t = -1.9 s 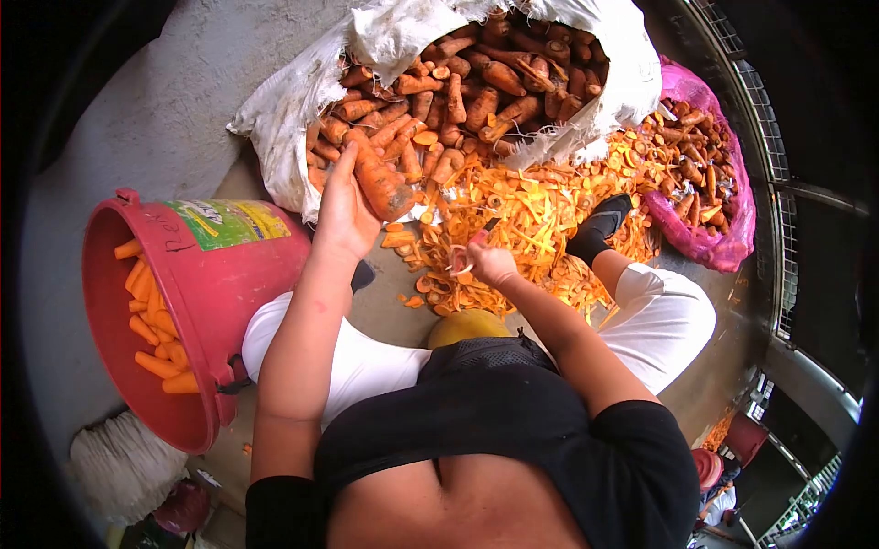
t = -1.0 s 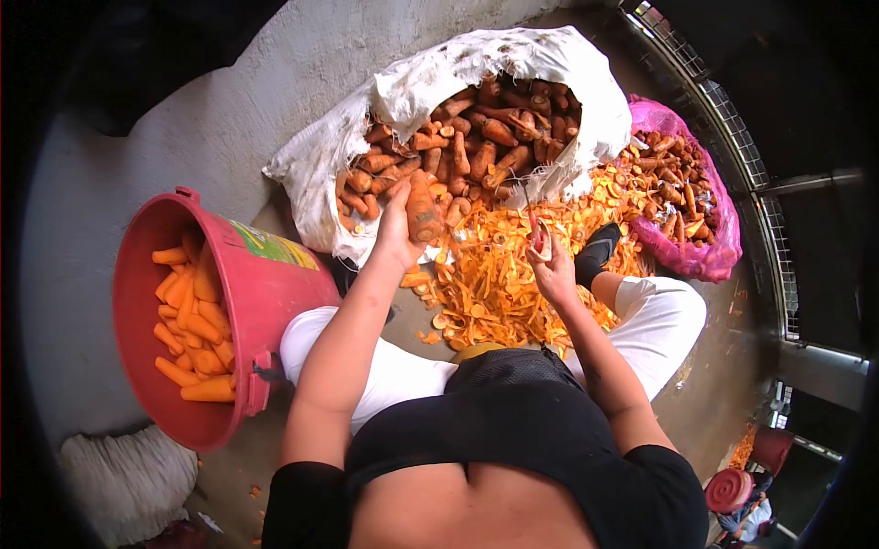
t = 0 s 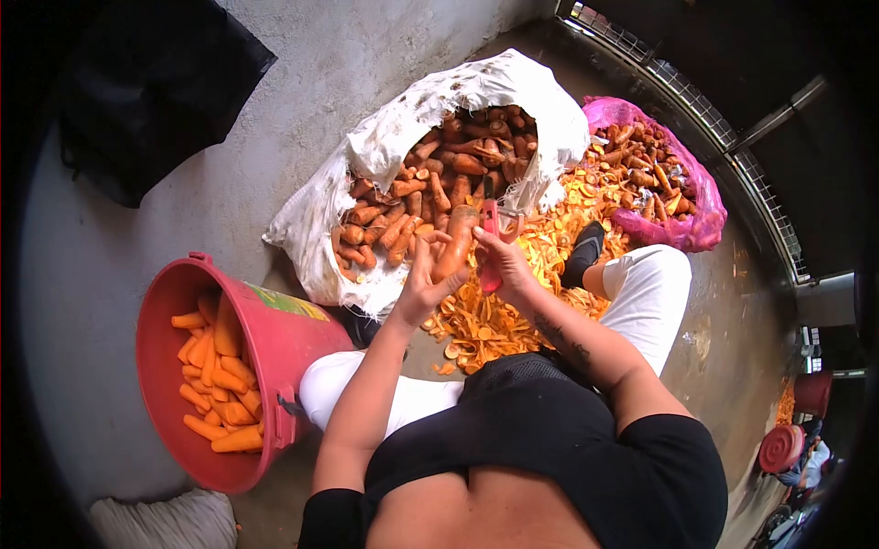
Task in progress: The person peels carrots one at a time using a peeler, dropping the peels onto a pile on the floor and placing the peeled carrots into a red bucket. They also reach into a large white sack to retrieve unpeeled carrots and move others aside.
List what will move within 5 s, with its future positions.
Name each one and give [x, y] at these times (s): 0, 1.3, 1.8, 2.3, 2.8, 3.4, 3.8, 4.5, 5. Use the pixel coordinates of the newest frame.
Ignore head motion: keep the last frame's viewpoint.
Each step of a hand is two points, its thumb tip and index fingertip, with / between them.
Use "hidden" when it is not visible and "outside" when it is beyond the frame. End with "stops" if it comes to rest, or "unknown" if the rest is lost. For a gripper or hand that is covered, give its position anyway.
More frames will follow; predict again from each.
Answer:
large carrot: [455, 244] [452, 269] [451, 269] [455, 269] [448, 265] [451, 270] [447, 267] [448, 275] [449, 266]
white Y-shaped peeler: [505, 224] [517, 238] [504, 281] [523, 251] [498, 279] [499, 277] [528, 252] [541, 247] [517, 250]
red-handled knife: [490, 244] [511, 232] [483, 265] [513, 241] [475, 260] [483, 263] [524, 244] [536, 246] [510, 294]
left hand: [464, 267]/[447, 241] [460, 274]/[463, 260] [452, 267]/[464, 264] [456, 274]/[464, 270] [452, 268]/[460, 266] [459, 271]/[464, 273] [456, 285]/[449, 250] [459, 290]/[451, 263] [445, 256]/[436, 240]
right hand: [478, 229]/[477, 227] [510, 242]/[520, 240] [498, 277]/[508, 271] [519, 252]/[528, 255] [491, 276]/[502, 273] [494, 273]/[509, 271] [525, 254]/[531, 256] [539, 247]/[548, 254] [513, 248]/[511, 255]

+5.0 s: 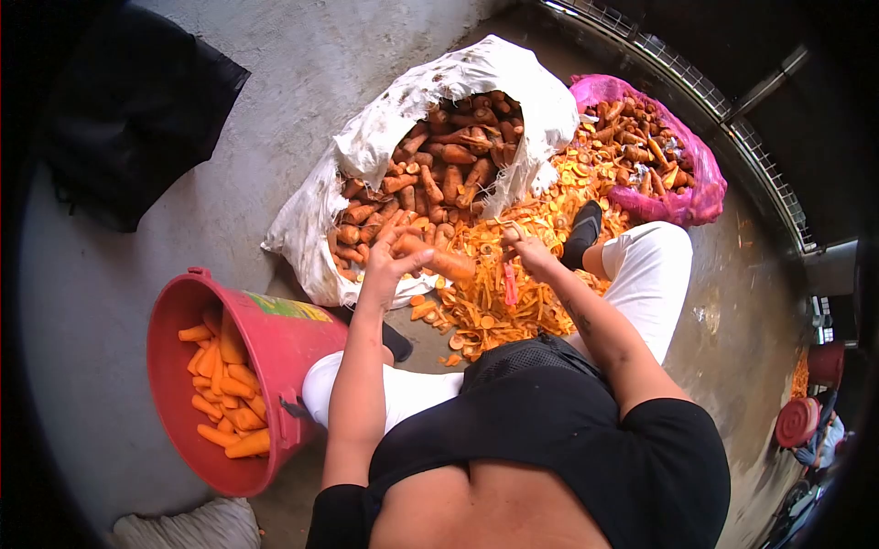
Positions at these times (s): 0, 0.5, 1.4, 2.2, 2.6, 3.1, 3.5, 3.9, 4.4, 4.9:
white Y-shaped peeler: [510, 236] [451, 258] [452, 235] [439, 252] [442, 258] [450, 253] [451, 253] [455, 239] [485, 184] [451, 256]
left hand: [429, 249]/[421, 234] [407, 230]/[431, 231] [418, 235]/[435, 228] [425, 237]/[440, 234] [423, 234]/[444, 233] [430, 238]/[448, 236] [427, 238]/[445, 236] [433, 238]/[455, 240] [432, 235]/[457, 243] [428, 240]/[447, 239]
right hand: [505, 234]/[504, 241] [450, 281]/[444, 247] [441, 206]/[456, 211] [434, 221]/[459, 224] [435, 224]/[457, 229] [442, 220]/[463, 226] [445, 220]/[463, 227] [451, 210]/[467, 218] [487, 159]/[499, 171] [446, 222]/[466, 230]

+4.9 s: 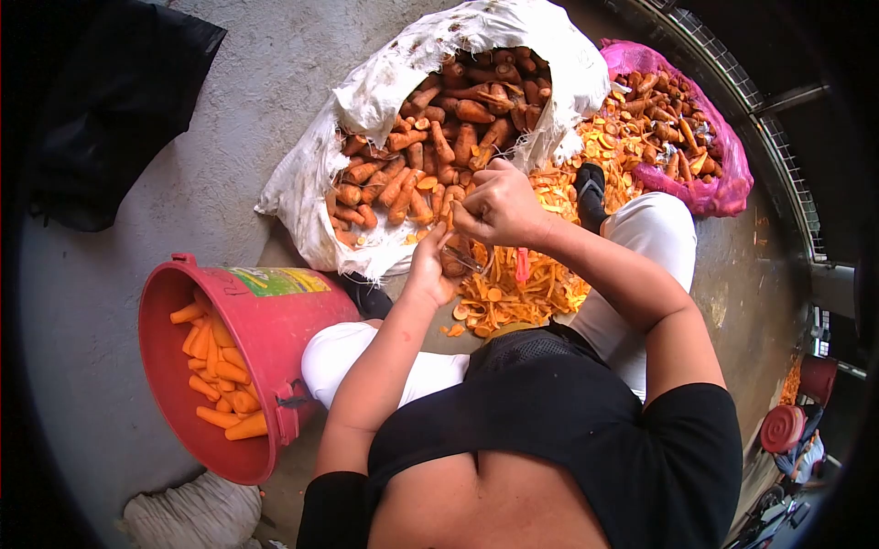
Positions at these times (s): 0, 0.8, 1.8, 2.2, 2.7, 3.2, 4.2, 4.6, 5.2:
large carrot: [455, 243] [471, 249] [455, 248] [466, 245] [455, 236] [463, 247] [453, 239] [460, 243] [450, 238]
white Y-shaped peeler: [467, 250] [493, 178] [466, 251] [488, 173] [466, 247] [478, 203] [464, 249] [481, 186] [460, 249]
left hand: [439, 220]/[461, 220] [453, 227]/[479, 235] [447, 224]/[469, 225] [456, 226]/[476, 233] [442, 215]/[463, 219] [452, 226]/[471, 237] [441, 217]/[465, 223] [451, 224]/[473, 235] [439, 218]/[457, 222]
right hand: [463, 208]/[486, 219] [497, 150]/[512, 166] [466, 209]/[487, 221] [495, 148]/[511, 164] [466, 201]/[483, 213] [478, 171]/[488, 184] [465, 201]/[480, 212] [490, 154]/[504, 168] [457, 205]/[481, 218]

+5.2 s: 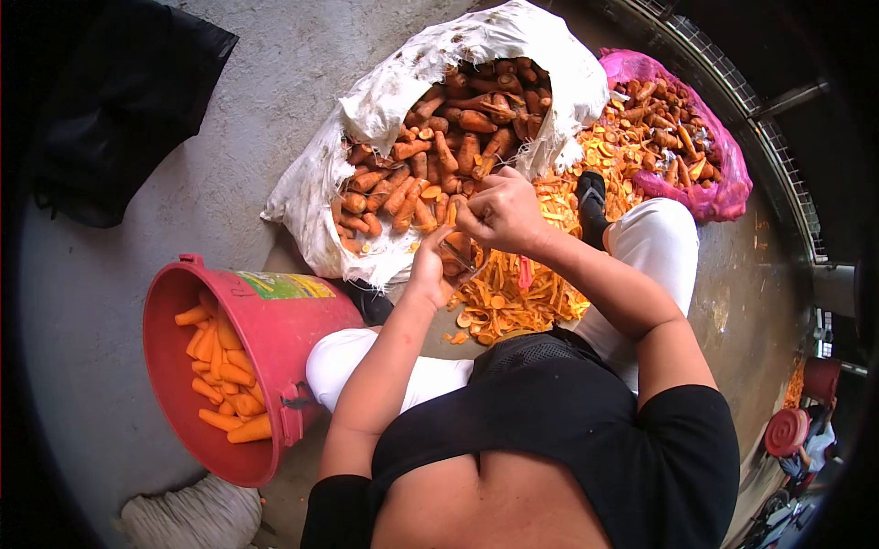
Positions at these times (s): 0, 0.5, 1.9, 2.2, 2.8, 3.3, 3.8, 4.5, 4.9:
white Y-shaped peeler: [464, 251] [475, 216] [519, 161] [471, 239] [475, 215] [474, 220] [487, 189] [464, 249] [513, 166]
left hand: [444, 223]/[462, 226] [451, 227]/[472, 240] [453, 228]/[483, 236] [436, 217]/[462, 222] [446, 223]/[470, 236] [436, 215]/[464, 222] [448, 226]/[477, 234] [436, 219]/[465, 229] [440, 222]/[471, 234]
right hand: [462, 209]/[485, 221] [481, 177]/[492, 194] [528, 129]/[532, 149] [471, 194]/[483, 210] [485, 170]/[490, 187] [476, 183]/[486, 199] [492, 164]/[503, 180] [467, 205]/[483, 220] [522, 143]/[531, 165]

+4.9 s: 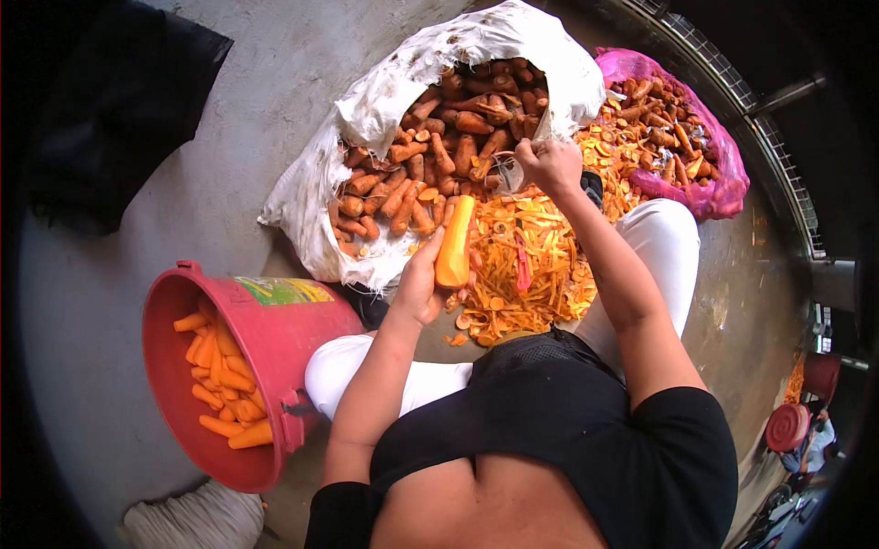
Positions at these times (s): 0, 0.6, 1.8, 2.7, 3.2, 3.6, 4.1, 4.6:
large carrot: [456, 243] [451, 243] [459, 250] [461, 252] [435, 233] [432, 233] [413, 220] [420, 241]
white Y-shaped peeler: [511, 167] [465, 249] [525, 165] [508, 173] [511, 247] [513, 255] [543, 256] [532, 243]
red-handled knife: [522, 259] [522, 259] [522, 259] [522, 259] [522, 259] [513, 251] [576, 275] [507, 425]
left hand: [438, 225]/[470, 237] [436, 222]/[464, 232] [442, 229]/[473, 245] [447, 232]/[478, 237] [433, 222]/[442, 218] [432, 211]/[432, 213] [404, 206]/[416, 200] [414, 236]/[416, 224]
right hand: [520, 144]/[529, 166] [461, 211]/[478, 223] [535, 139]/[545, 160] [517, 144]/[527, 165] [518, 255]/[534, 244] [511, 265]/[531, 264] [545, 259]/[535, 258] [531, 265]/[538, 261]

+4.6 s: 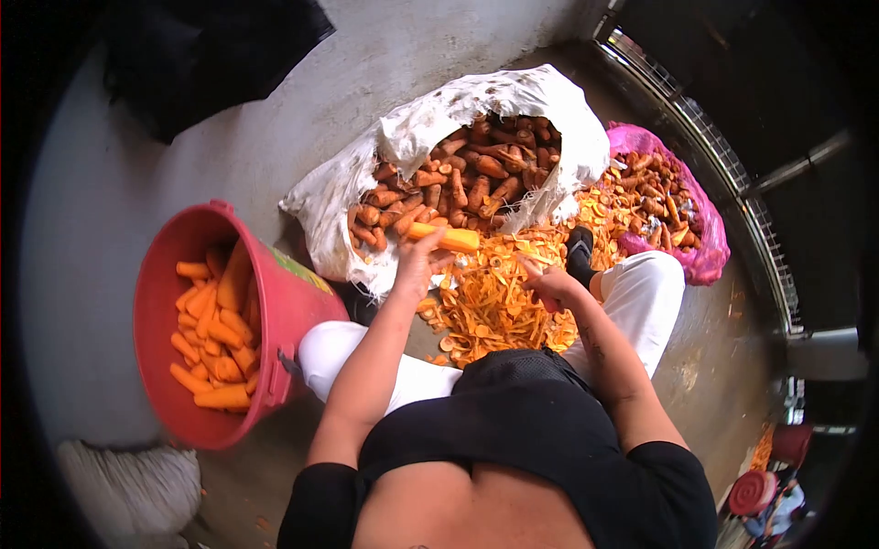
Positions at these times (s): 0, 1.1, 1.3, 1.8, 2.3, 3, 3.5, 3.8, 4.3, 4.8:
large carrot: [442, 237] [458, 279] [443, 281] [435, 275] [435, 274] [438, 270] stops
white Y-shaped peeler: [529, 268] [509, 254] [518, 256] [495, 287] stops
red-handled knife: [541, 285] [495, 308] [512, 304] [475, 345] [456, 347] [468, 333] [483, 320] [492, 316] [506, 315] [528, 306]
left hand: [440, 230]/[441, 225] [472, 295]/[461, 279] [453, 290]/[442, 274] [436, 283]/[430, 270] [432, 281]/[427, 266] [432, 281]/[428, 264] [433, 279]/[431, 266] [435, 275]/[430, 264] [447, 276]/[439, 268] [454, 281]/[450, 269]
right hand: [525, 285]/[531, 285] [500, 268]/[499, 263] [507, 271]/[511, 253] [485, 287]/[490, 289] [480, 289]/[485, 296] [480, 290]/[479, 288] [481, 291]/[478, 280] [486, 289]/[475, 277] [484, 292]/[492, 293] [488, 292]/[494, 291]

